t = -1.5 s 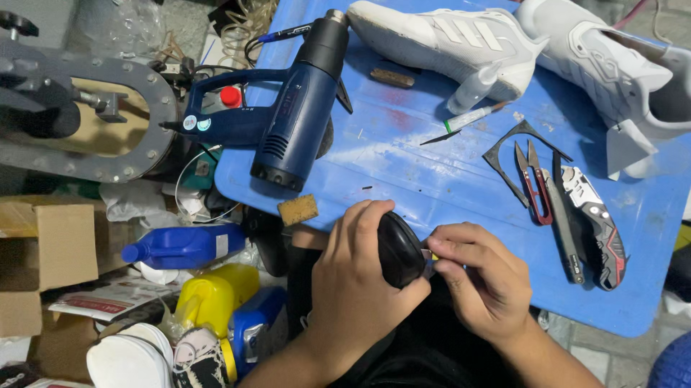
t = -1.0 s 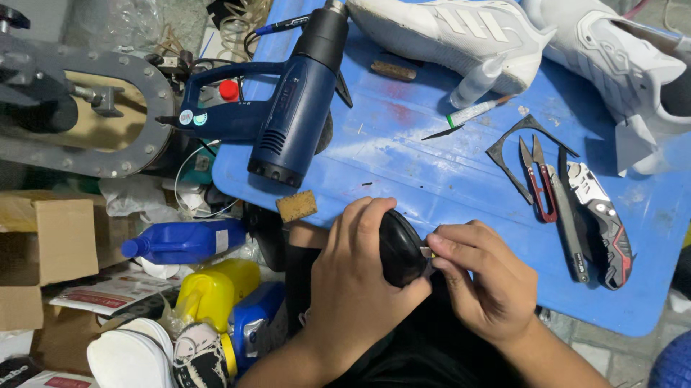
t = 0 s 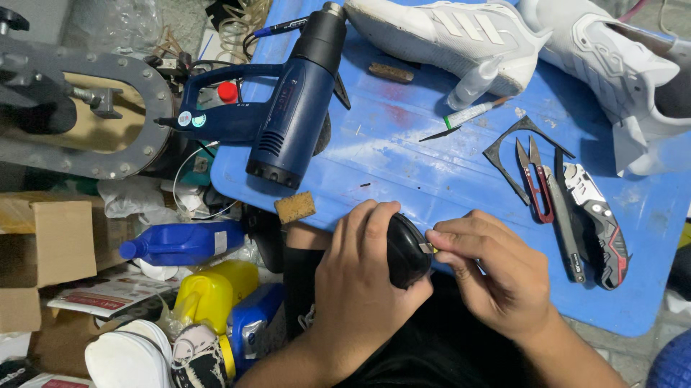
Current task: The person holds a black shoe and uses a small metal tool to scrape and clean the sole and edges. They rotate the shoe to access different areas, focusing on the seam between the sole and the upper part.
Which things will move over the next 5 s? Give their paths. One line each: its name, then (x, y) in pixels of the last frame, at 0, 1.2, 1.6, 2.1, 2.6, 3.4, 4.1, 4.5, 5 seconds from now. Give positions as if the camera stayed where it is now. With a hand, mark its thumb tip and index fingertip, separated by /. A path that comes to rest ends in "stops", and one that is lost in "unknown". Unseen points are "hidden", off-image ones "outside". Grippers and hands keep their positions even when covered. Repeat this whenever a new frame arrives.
black leather shoe: (407, 252) (394, 256) (397, 259) (400, 264) (402, 266) (408, 270) (414, 308) (447, 220) (453, 185)
small yellow-handled blade tool: (431, 249) (424, 257) (424, 260) (424, 262) (431, 263) (434, 265) (498, 348) (552, 299) (531, 253)
left hand: (424, 266)/(392, 202) (415, 268)/(378, 210) (417, 273)/(380, 216) (417, 269)/(383, 220) (420, 271)/(383, 222) (424, 274)/(391, 227) (406, 324)/(418, 257) (442, 223)/(525, 192) (456, 196)/(496, 149)
right hand: (433, 252)/(435, 233) (427, 259)/(425, 242) (426, 262)/(426, 246) (426, 264)/(426, 248) (435, 268)/(432, 249) (442, 271)/(437, 257) (499, 333)/(503, 315) (559, 282)/(573, 278) (528, 242)/(547, 237)

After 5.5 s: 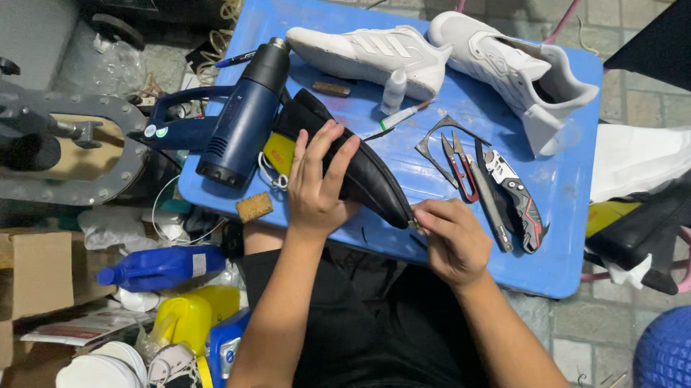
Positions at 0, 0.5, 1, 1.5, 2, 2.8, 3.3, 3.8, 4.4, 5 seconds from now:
left hand: (375, 180)/(355, 137) (374, 176)/(358, 134) (378, 177)/(357, 135) (372, 176)/(358, 137) (378, 177)/(359, 140) (372, 178)/(359, 142) (371, 179)/(360, 144) (374, 180)/(352, 140) (364, 174)/(354, 142) (346, 171)/(356, 145)

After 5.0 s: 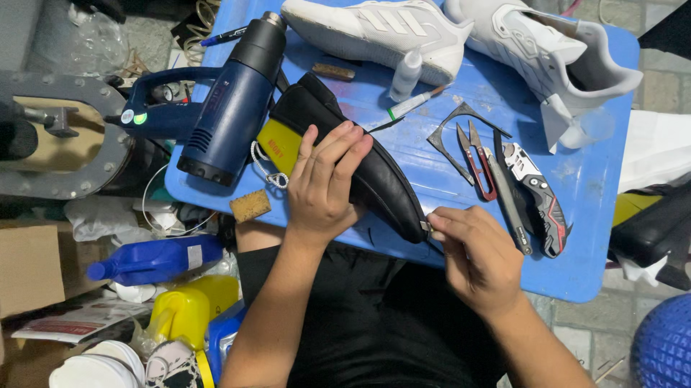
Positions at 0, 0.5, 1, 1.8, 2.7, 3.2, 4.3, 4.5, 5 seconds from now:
black leather shoe: (356, 165) (353, 165) (349, 157) stops
small yellow-handled blade tool: (430, 226) (439, 220) (447, 226) (425, 230) stops
left hand: (354, 164)/(367, 136) (354, 178)/(370, 147) (386, 228)/(370, 143) (394, 231)/(368, 143) stops
right hand: (440, 227)/(436, 216) (445, 224)/(442, 214) (446, 232)/(442, 218) (427, 239)/(428, 227) (423, 241)/(424, 228) (422, 240)/(425, 227) (424, 238)/(434, 237) (422, 236)/(435, 235) (422, 239)/(426, 236)

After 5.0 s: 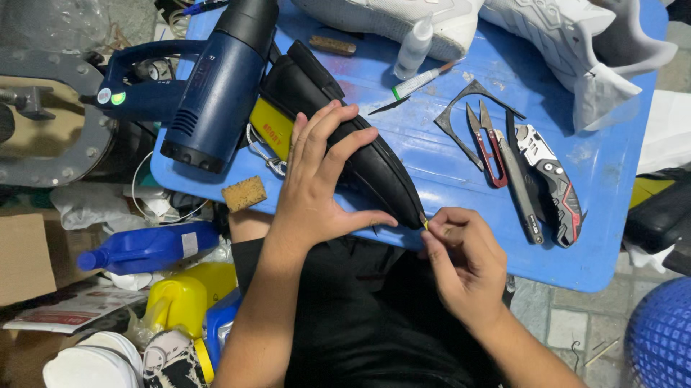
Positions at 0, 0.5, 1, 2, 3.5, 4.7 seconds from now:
right hand: (427, 233)/(432, 230) (431, 228)/(440, 227) (437, 224)/(443, 226) (433, 228)/(447, 229) (438, 219)/(441, 217) (443, 219)/(443, 213)

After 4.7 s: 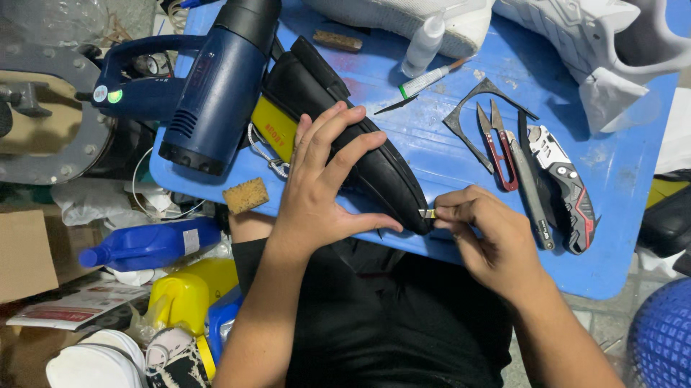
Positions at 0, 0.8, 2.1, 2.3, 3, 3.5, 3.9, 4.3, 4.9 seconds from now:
small yellow-handled blade tool: (430, 213) (430, 211) (426, 204) (426, 204) (424, 200) (421, 195) (419, 192) (414, 189) (412, 186)
right hand: (448, 220)/(449, 215) (447, 216)/(449, 213) (444, 208)/(445, 206) (443, 207)/(445, 205) (441, 203)/(439, 199) (439, 197)/(437, 197) (438, 196)/(434, 192) (435, 195)/(432, 190) (435, 193)/(429, 188)

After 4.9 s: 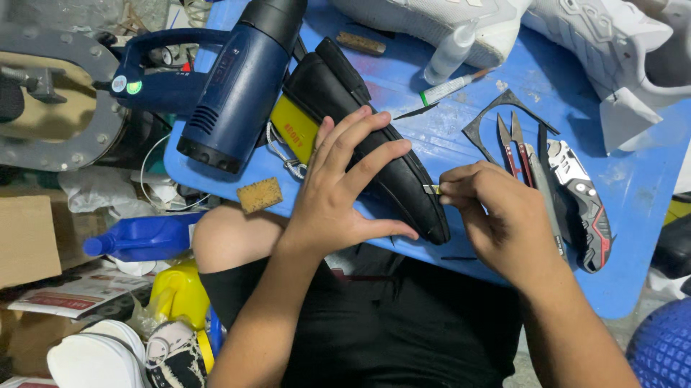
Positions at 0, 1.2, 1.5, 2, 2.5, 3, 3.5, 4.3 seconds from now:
black leather shoe: (367, 147) (361, 149) (359, 151) (368, 152) (370, 156) (388, 164) stops
small yellow-handled blade tool: (435, 190) (439, 184) (466, 180) (464, 191) (457, 205) (461, 205) (455, 206) (455, 208)
left hand: (416, 238)/(407, 145) (417, 242)/(403, 147) (428, 211)/(415, 157) (381, 140)/(353, 124) (386, 93)/(337, 32) (400, 105)/(348, 56) (402, 98)/(349, 61) (402, 98)/(351, 63)
right hand: (457, 199)/(454, 193) (455, 189)/(464, 184) (470, 191)/(469, 174) (440, 219)/(445, 185) (466, 218)/(464, 202) (467, 213)/(464, 203) (466, 219)/(463, 203) (463, 227)/(465, 209)

